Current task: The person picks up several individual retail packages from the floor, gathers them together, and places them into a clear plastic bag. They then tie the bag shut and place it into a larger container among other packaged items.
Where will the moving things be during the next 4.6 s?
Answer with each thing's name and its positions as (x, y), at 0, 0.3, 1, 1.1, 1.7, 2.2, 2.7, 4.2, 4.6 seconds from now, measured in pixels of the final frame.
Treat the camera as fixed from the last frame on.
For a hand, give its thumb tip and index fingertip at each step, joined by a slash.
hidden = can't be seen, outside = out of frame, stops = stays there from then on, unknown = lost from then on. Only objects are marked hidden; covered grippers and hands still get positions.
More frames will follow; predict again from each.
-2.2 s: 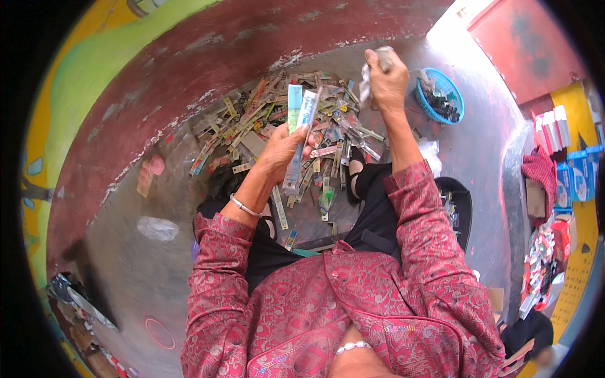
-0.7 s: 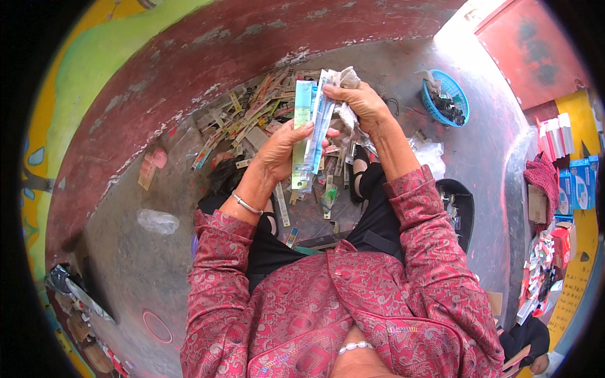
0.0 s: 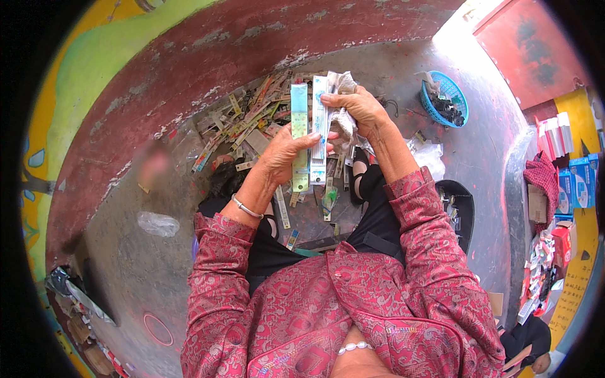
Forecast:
bundle of slim retail packages: (310, 130) (309, 130) (310, 132) (309, 133) (307, 135) (319, 143) (316, 146) (315, 131) (314, 132)
grayish wiping cloth: (342, 109) (363, 95) (340, 113) (342, 111) (333, 114) (332, 81) (329, 94) (343, 98) (350, 106)
left hand: (320, 134)/(325, 120) (319, 133)/(317, 117) (321, 131)/(323, 118) (315, 125)/(323, 120) (321, 144)/(323, 124) (332, 158)/(338, 133) (331, 154)/(334, 135) (330, 139)/(329, 122) (325, 142)/(328, 117)
right hand: (323, 97)/(320, 93) (356, 65)/(356, 69) (316, 103)/(318, 101) (320, 104)/(321, 101) (316, 115)/(323, 115) (333, 79)/(336, 66) (317, 99)/(337, 94) (329, 88)/(333, 85) (332, 97)/(334, 92)

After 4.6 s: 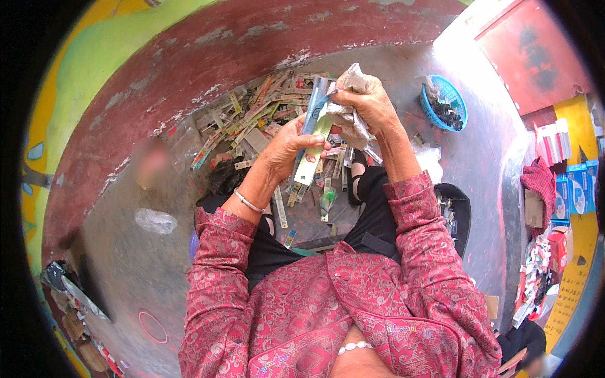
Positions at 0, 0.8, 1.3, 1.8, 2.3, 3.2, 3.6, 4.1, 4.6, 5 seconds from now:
bundle of slim retail packages: (314, 130) (317, 140) (323, 141) (316, 127) (311, 126) (307, 130) (319, 131) (310, 164) (293, 152) (298, 80)
grayish wiping cloth: (351, 106) (340, 89) (376, 73) (348, 114) (350, 118) (343, 133) (340, 108) (305, 109) (326, 124) (338, 153)
left hand: (325, 140)/(328, 116) (328, 146)/(340, 139) (327, 152)/(338, 137) (323, 131)/(331, 122) (324, 129)/(332, 120) (310, 124)/(324, 125) (330, 133)/(335, 136) (329, 149)/(334, 141) (309, 129)/(328, 137) (285, 97)/(300, 106)
right hand: (333, 96)/(335, 91) (340, 96)/(344, 86) (379, 54)/(386, 51) (328, 101)/(329, 100) (330, 97)/(327, 92) (325, 97)/(313, 104) (316, 105)/(320, 100) (317, 106)/(304, 94) (331, 125)/(314, 109) (310, 131)/(302, 122)

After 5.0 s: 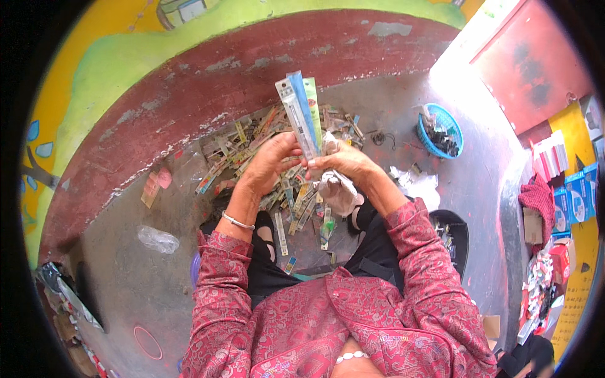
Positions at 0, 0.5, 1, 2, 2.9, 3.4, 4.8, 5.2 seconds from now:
bundle of slim retail packages: (302, 115) (276, 135) (328, 166) (324, 154) (302, 122) (287, 125) (374, 129) (419, 227)
grayish wiping cloth: (337, 184) (347, 171) (359, 104) (346, 151) (351, 118) (379, 110) hidden (327, 170)
left hand: (289, 131)/(303, 140) (295, 137)/(310, 138) (332, 190)/(343, 184) (328, 166)/(332, 165) (299, 149)/(303, 147) (291, 126)/(296, 130) (357, 143)/(361, 154) (334, 157)/(339, 161)
right hand: (311, 163)/(304, 155) (326, 144)/(324, 143) (362, 103)/(366, 91) (329, 133)/(328, 127) (365, 88)/(359, 99) (409, 88)/(402, 88) (371, 128)/(359, 135) (421, 211)/(418, 216)

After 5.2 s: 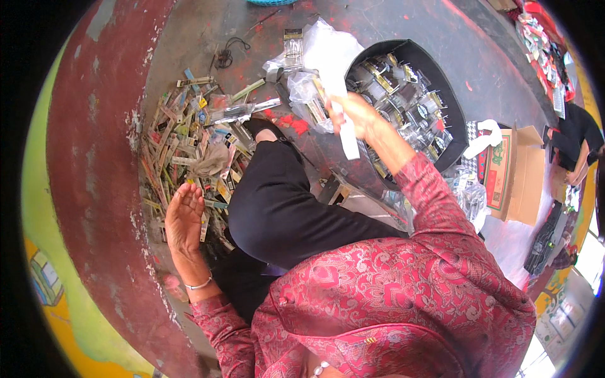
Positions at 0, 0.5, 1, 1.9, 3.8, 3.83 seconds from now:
bundle of slim retail packages: (342, 118) (324, 110) (324, 93) (329, 95) hidden hidden
left hand: (176, 195)/(186, 184) (183, 205)/(193, 199) (186, 213)/(196, 207) (199, 213)/(209, 210) (203, 217)/(212, 213) (203, 217)/(212, 213)
right hand: (327, 96)/(330, 107) (308, 104)/(307, 106) (305, 82)/(306, 83) (310, 74)/(311, 76) (337, 123)/(337, 121) (337, 122)/(337, 120)

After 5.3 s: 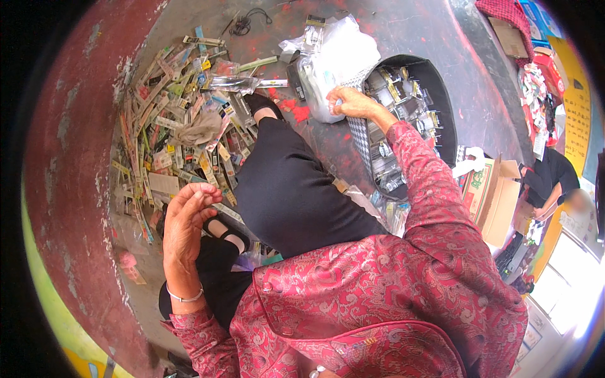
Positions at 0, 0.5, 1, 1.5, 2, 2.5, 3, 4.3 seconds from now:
clear plastic bag of packages: (335, 74) (333, 74) (328, 71) (330, 67) (330, 67) (328, 66) (330, 67) (85, 257)
left hand: (199, 189)/(211, 188) (201, 190)/(212, 189) (204, 190)/(213, 189) (204, 193)/(214, 191) (205, 194)/(214, 193) (206, 194)/(215, 193) (202, 200)/(213, 199) (88, 254)/(86, 212)
right hand: (335, 105)/(334, 104) (336, 90)/(334, 87) (335, 87)/(333, 72) (335, 84)/(335, 83) (344, 84)/(338, 71) (331, 76)/(316, 52) (345, 81)/(343, 77) unknown

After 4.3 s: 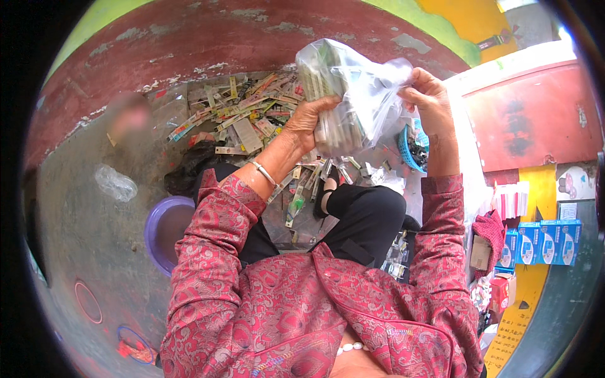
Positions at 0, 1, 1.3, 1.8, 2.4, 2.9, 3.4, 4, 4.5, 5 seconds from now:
clear plastic bag of packages: (346, 97) (419, 224) (376, 254) (374, 257) (376, 255) (368, 254) (356, 246) (373, 245) (362, 237) (361, 233)
left hand: (337, 97)/(345, 96) (405, 202)/(418, 166) (367, 231)/(362, 213) (332, 213)/(331, 219) (332, 210)/(345, 219) (372, 222)/(373, 212) (376, 207)/(378, 203) (360, 157)/(384, 175) (352, 254)/(315, 144) (371, 205)/(368, 211)
right hand: (403, 91)/(404, 85) (449, 191)/(450, 181) (422, 230)/(418, 211) (426, 237)/(424, 225) (451, 226)/(445, 190) (399, 218)/(378, 213) (369, 225)/(356, 218) (417, 210)/(402, 227) (412, 202)/(399, 221) (374, 189)/(364, 201)

